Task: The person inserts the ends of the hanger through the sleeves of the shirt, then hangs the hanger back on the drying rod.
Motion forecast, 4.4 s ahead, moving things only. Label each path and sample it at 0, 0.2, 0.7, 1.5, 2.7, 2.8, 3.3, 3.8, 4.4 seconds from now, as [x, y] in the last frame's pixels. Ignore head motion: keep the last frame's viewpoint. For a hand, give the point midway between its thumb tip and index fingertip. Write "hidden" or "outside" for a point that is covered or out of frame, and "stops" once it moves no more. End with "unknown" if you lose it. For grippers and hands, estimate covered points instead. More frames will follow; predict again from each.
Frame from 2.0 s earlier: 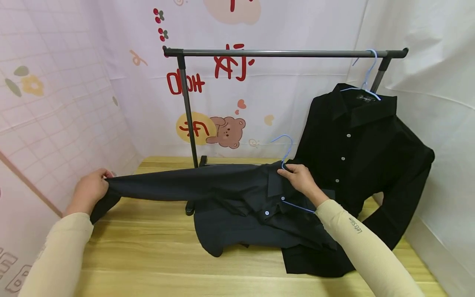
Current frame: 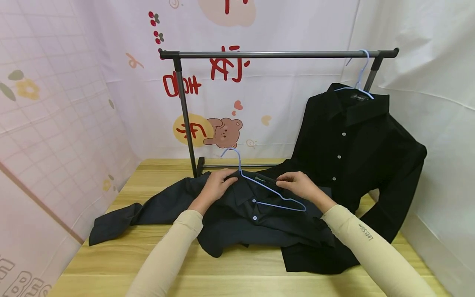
light blue clothes hanger: [242, 175] [239, 174] [233, 171] [224, 165] [222, 163] [220, 162] [221, 163] [219, 168] [239, 165]
left hand: [239, 175] [237, 175] [231, 172] [221, 168] [221, 166] [219, 165] [220, 170] [219, 173] [235, 170]
right hand: [277, 182] [281, 184] [284, 187] [286, 184] [290, 181] [288, 183] [292, 180] [291, 177] [262, 181]

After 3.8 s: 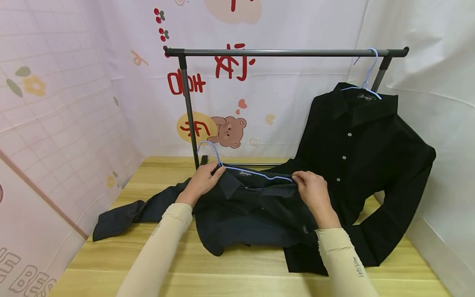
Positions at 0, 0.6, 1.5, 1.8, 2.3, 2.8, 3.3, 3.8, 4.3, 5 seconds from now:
dark navy button-up shirt: [249, 211] [249, 210] [248, 210] [248, 208] [247, 208] [247, 208] [247, 209] [247, 201] [249, 198] [253, 201]
light blue clothes hanger: [223, 167] [243, 165] [243, 169] [257, 157] [251, 153] [248, 155] [249, 155] [266, 144] [279, 144] [270, 146]
left hand: [223, 172] [239, 169] [242, 172] [231, 168] [210, 166] [207, 166] [207, 168] [191, 169] [172, 175] [255, 175]
right hand: [296, 177] [266, 181] [267, 179] [280, 171] [288, 177] [293, 193] [295, 194] [308, 186] [313, 184] [303, 184]

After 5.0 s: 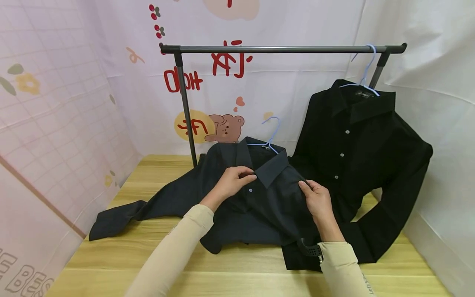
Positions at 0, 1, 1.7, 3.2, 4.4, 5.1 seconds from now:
dark navy button-up shirt: [251, 200] [255, 193] [257, 192] [243, 193] [247, 195] [243, 188]
light blue clothes hanger: [268, 144] [297, 135] [300, 134] [318, 140] [317, 141] [314, 141]
left hand: [253, 174] [210, 184] [223, 180] [155, 158] [174, 212] [221, 214]
right hand: [301, 182] [318, 176] [321, 175] [330, 180] [329, 182] [325, 180]

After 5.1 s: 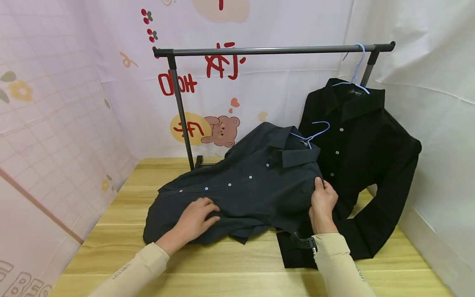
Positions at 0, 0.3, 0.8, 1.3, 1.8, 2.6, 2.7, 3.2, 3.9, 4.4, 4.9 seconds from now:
dark navy button-up shirt: [239, 188] [238, 188] [240, 186] [240, 189] [238, 193] [239, 194] [239, 193] [237, 187] [229, 171] [218, 168] hidden
light blue clothes hanger: [308, 139] [308, 139] [309, 140] [309, 140] [309, 140] [303, 135] [301, 132] [280, 115] [241, 81] [209, 75] hidden
left hand: [218, 214] [243, 235] [221, 202] [166, 188] [174, 196] [185, 133] stops
right hand: [320, 178] [319, 178] [321, 179] [320, 179] [320, 180] [316, 176] [316, 174] [308, 160] [282, 125] [249, 113] unknown

